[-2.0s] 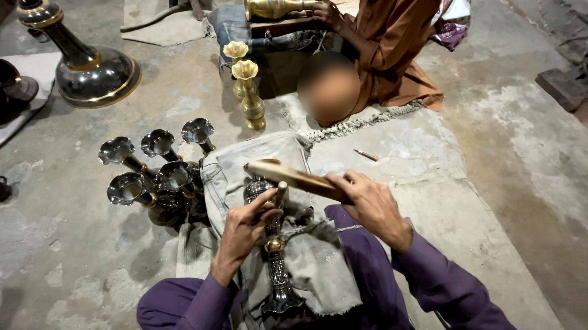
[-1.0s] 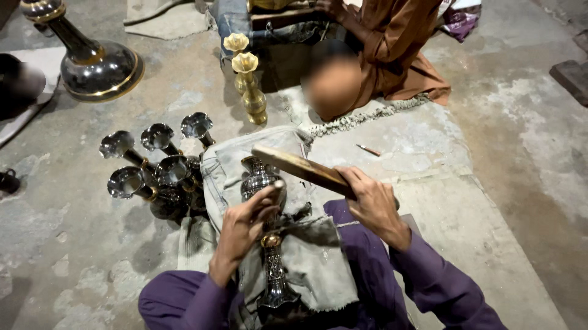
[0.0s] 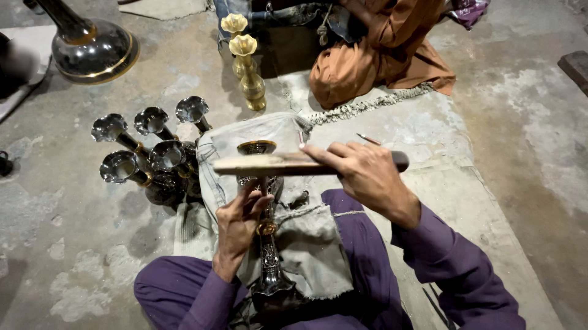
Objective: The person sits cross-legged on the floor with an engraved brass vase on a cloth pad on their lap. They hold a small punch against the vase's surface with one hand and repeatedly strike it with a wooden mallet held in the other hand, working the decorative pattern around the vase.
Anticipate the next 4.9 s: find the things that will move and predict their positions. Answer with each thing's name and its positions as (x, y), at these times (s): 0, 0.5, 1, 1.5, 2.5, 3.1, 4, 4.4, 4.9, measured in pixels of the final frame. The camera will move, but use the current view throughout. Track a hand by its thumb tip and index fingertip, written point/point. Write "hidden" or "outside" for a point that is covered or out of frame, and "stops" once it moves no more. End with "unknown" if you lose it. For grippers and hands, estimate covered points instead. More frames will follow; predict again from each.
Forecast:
flat wooden mallet stick: (308, 163) (310, 164) (310, 166) (314, 166) (295, 146) (315, 169) (313, 165) (304, 150) (316, 152)
left hand: (264, 198)/(261, 178) (265, 199)/(260, 178) (263, 200)/(258, 177) (263, 201)/(259, 176) (258, 199)/(254, 176) (255, 201)/(247, 182) (253, 200)/(243, 179) (255, 201)/(247, 180) (255, 200)/(249, 179)
right hand: (332, 160)/(303, 144) (334, 161)/(309, 146) (335, 164)/(314, 151) (345, 163)/(315, 151) (328, 148)/(311, 126) (341, 172)/(311, 152) (332, 159)/(311, 145) (341, 172)/(322, 141) (345, 169)/(331, 140)

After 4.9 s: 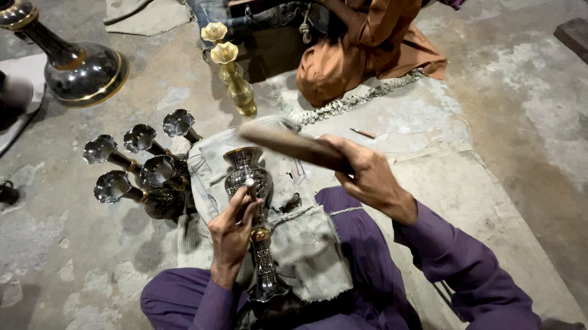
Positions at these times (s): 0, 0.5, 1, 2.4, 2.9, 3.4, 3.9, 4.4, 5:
flat wooden mallet stick: (309, 151) (313, 156) (318, 158) (299, 152) (320, 152) (341, 170) (320, 161) (327, 158) (328, 144)
small metal punch: (251, 190) (252, 186) (255, 185) (251, 180) (260, 178) (267, 182) (274, 173) (274, 176) (278, 172)
left hand: (254, 205)/(245, 185) (256, 203)/(248, 183) (258, 202)/(251, 181) (258, 195)/(247, 177) (264, 193)/(254, 175) (270, 196)/(266, 173) (272, 192)/(271, 169) stops
right hand: (340, 166)/(322, 138) (346, 167)/(326, 142) (348, 167)/(333, 144) (325, 142)/(294, 131) (348, 150)/(316, 136) (311, 218)/(314, 207) (349, 176)/(330, 148) (351, 162)/(327, 141) (349, 167)/(337, 132)

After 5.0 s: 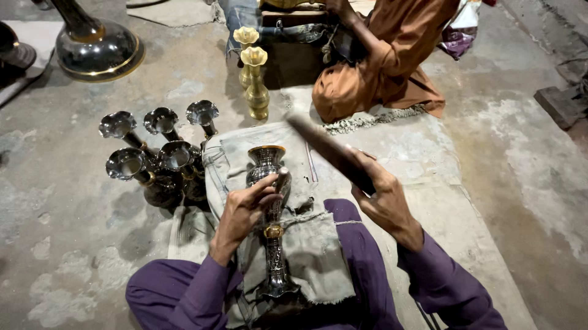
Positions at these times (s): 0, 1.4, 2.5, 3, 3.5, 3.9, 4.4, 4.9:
flat wooden mallet stick: (338, 158) (350, 168) (331, 163) (343, 144) (334, 161) (362, 184) (332, 164) (333, 162)
small metal punch: (281, 179) (294, 178) (291, 179) (284, 177) (287, 178) stops
left hand: (273, 197)/(279, 174) (287, 194)/(292, 171) (286, 194)/(288, 174) (281, 194)/(279, 169) (283, 191)/(287, 170) (283, 193)/(283, 170) (284, 189)/(284, 168) (285, 189)/(284, 167)
right hand: (354, 183)/(350, 147) (373, 181)/(354, 155) (354, 185)/(343, 150) (348, 167)/(347, 133) (361, 173)/(347, 150) (321, 225)/(326, 214) (360, 185)/(347, 154) (361, 172)/(339, 147)

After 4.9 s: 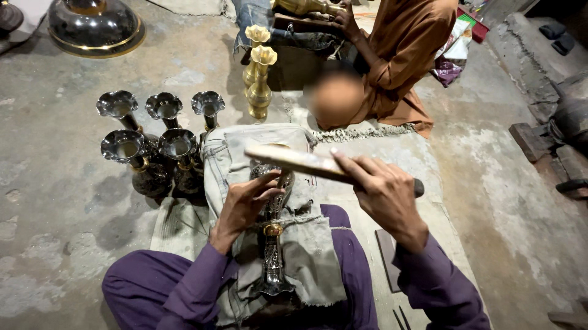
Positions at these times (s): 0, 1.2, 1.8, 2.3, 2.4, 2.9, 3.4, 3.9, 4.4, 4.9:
flat wooden mallet stick: (329, 169) (340, 157) (331, 177) (332, 178) (331, 171) (333, 175) (321, 173) (342, 168) (334, 173) (340, 181)
small metal punch: (283, 179) (283, 179) (281, 183) (282, 182) (284, 181) (283, 182) (276, 177) (279, 177) (263, 175) (287, 181)
left hand: (278, 190)/(280, 168) (276, 191)/(280, 170) (276, 192)/(280, 170) (277, 193)/(280, 172) (277, 192)/(280, 173) (275, 193)/(278, 173) (273, 191)/(276, 171) (274, 190)/(278, 171) (262, 181)/(265, 168) (276, 190)/(284, 174)
right hand: (354, 181)/(336, 155) (350, 181)/(353, 146) (355, 188)/(341, 161) (360, 192)/(344, 164) (358, 187)/(352, 158) (354, 191)/(353, 162) (349, 189)/(326, 160) (343, 187)/(340, 155) (341, 204)/(343, 179) (327, 221)/(337, 204)

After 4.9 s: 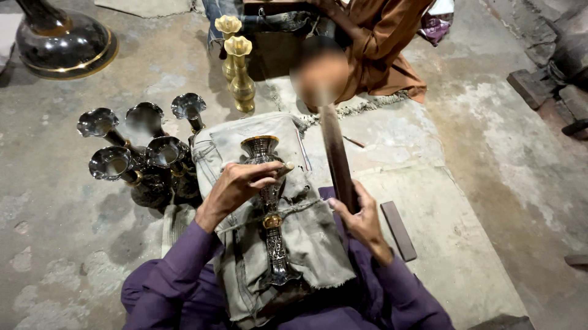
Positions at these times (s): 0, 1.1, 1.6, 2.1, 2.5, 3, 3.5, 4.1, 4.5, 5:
flat wooden mallet stick: (338, 160) (333, 171) (323, 179) (336, 181) (328, 183) (334, 182) (339, 186) (318, 180) (308, 167) (317, 186)
right hand: (332, 202)/(339, 184) (336, 202)/(348, 175) (343, 206)/(348, 186) (351, 210)/(358, 189) (350, 215)/(356, 195) (348, 214)/(359, 191) (349, 212)/(359, 191) (346, 201)/(331, 168) (343, 185)/(342, 164) (328, 214)/(325, 177)

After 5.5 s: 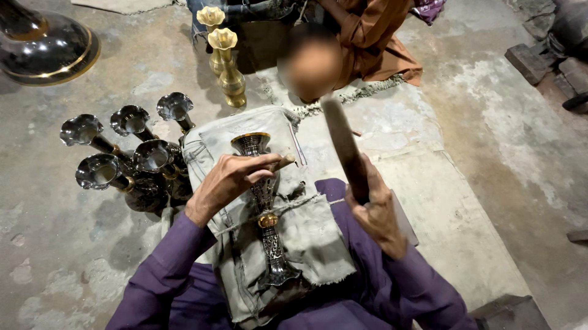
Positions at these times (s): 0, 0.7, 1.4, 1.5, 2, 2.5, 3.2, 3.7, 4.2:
flat wooden mallet stick: (349, 158) (348, 179) (352, 188) (345, 185) (353, 186) (358, 188) (337, 178) (341, 170) (337, 186)
small metal punch: (284, 162) (284, 165) (285, 167) (284, 166) (287, 166) (286, 167) (276, 158) (280, 160) (272, 152)
right hand: (348, 186)/(363, 151) (356, 196)/(356, 174) (358, 208)/(361, 182) (361, 204)/(365, 176) (365, 205)/(370, 178) (358, 204)/(371, 176) (357, 207)/(350, 168) (358, 189)/(361, 165) (358, 215)/(351, 177)

